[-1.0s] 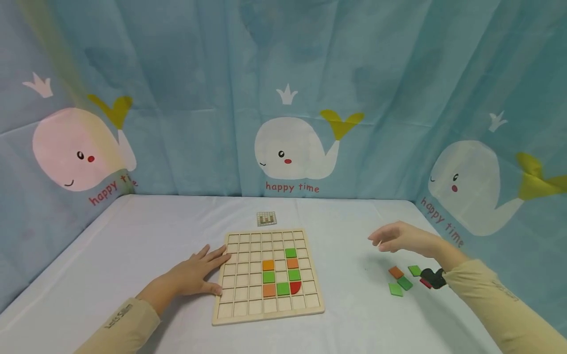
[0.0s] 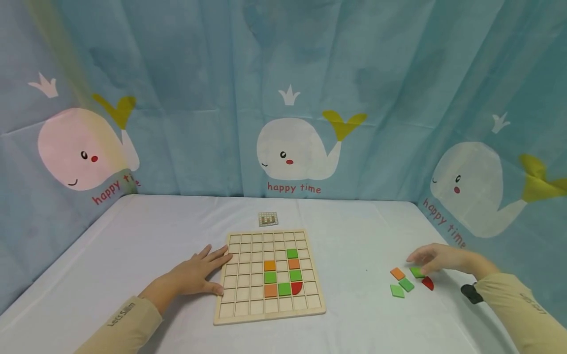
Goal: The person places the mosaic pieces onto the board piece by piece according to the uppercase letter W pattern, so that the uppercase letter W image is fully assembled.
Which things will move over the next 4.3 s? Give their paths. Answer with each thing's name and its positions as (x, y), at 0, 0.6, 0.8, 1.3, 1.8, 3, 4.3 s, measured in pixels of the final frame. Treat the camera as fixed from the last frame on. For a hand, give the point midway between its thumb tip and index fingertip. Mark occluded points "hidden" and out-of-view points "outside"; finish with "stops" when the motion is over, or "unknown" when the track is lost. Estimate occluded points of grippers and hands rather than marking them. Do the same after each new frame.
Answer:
orange square tile: (397, 273) (397, 273) (397, 273) (397, 273) (397, 274) (375, 251) (307, 244)
right hand: (412, 271) (418, 276) (418, 276) (399, 275) (396, 279) (374, 254) (303, 244)

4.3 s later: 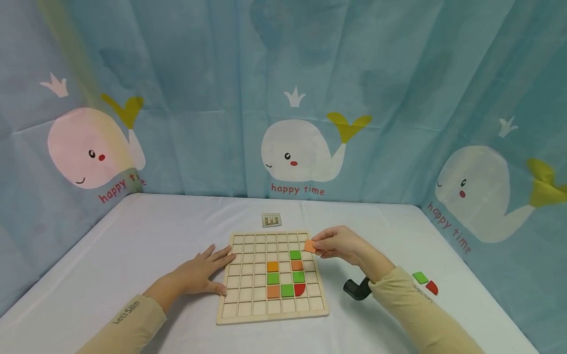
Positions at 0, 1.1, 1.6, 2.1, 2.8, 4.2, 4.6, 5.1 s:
orange square tile: (310, 246) (269, 260) (257, 263) (251, 266) stops
right hand: (306, 245) (264, 260) (252, 263) (247, 265) (245, 267) (241, 268) (252, 265) (301, 251)

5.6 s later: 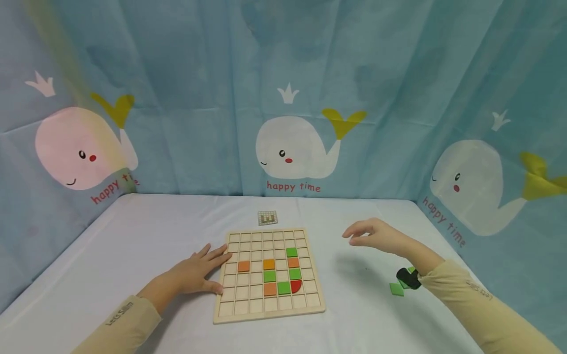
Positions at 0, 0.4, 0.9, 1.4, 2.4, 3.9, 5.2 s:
green square tile: (412, 269) (412, 269) (412, 269) (412, 269) (416, 269) (366, 230) (305, 239)
right hand: (341, 242) (366, 242) (398, 246) (414, 268) (419, 274) (363, 233) (303, 239)

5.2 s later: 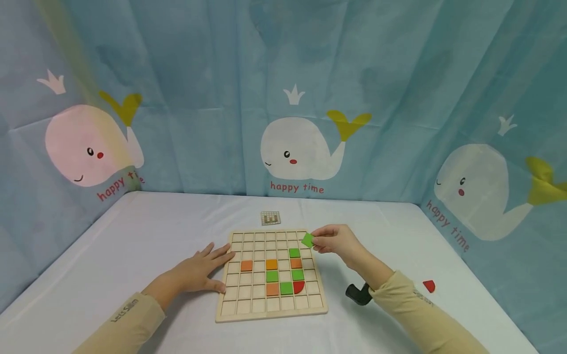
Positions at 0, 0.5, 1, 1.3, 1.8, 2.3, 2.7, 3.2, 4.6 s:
green square tile: (308, 240) (285, 259) (268, 277) (263, 283) (260, 289) stops
right hand: (306, 240) (281, 259) (262, 276) (257, 283) (256, 291) (254, 294) (264, 280) (302, 251) (391, 254)

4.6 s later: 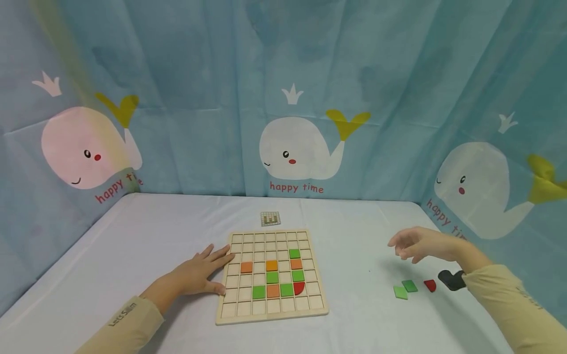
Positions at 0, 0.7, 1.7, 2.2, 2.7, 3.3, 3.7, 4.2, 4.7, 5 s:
red quarter-circle tile: (430, 285) (430, 285) (430, 285) (430, 285) (422, 276) (397, 257) (382, 251) (363, 249) (337, 253) (317, 257)
right hand: (391, 254) (412, 268) (428, 289) (429, 288) (419, 278) (391, 258) (374, 251) (357, 249) (330, 252) (311, 257)

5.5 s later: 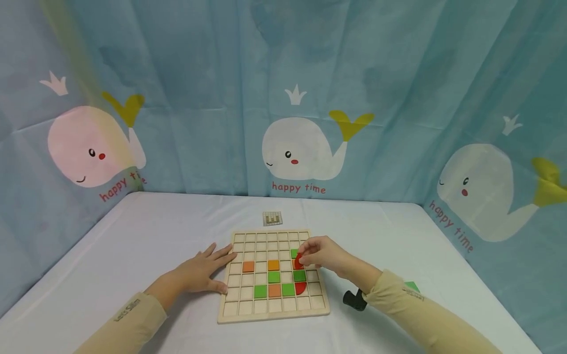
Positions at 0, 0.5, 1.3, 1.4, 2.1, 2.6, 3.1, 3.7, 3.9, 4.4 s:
red quarter-circle tile: (299, 261) (278, 267) (250, 284) (248, 286) (247, 292) stops
right hand: (293, 260) (270, 268) (242, 284) (240, 286) (240, 288) (277, 265) (324, 248) (375, 267) (388, 285) (398, 296)

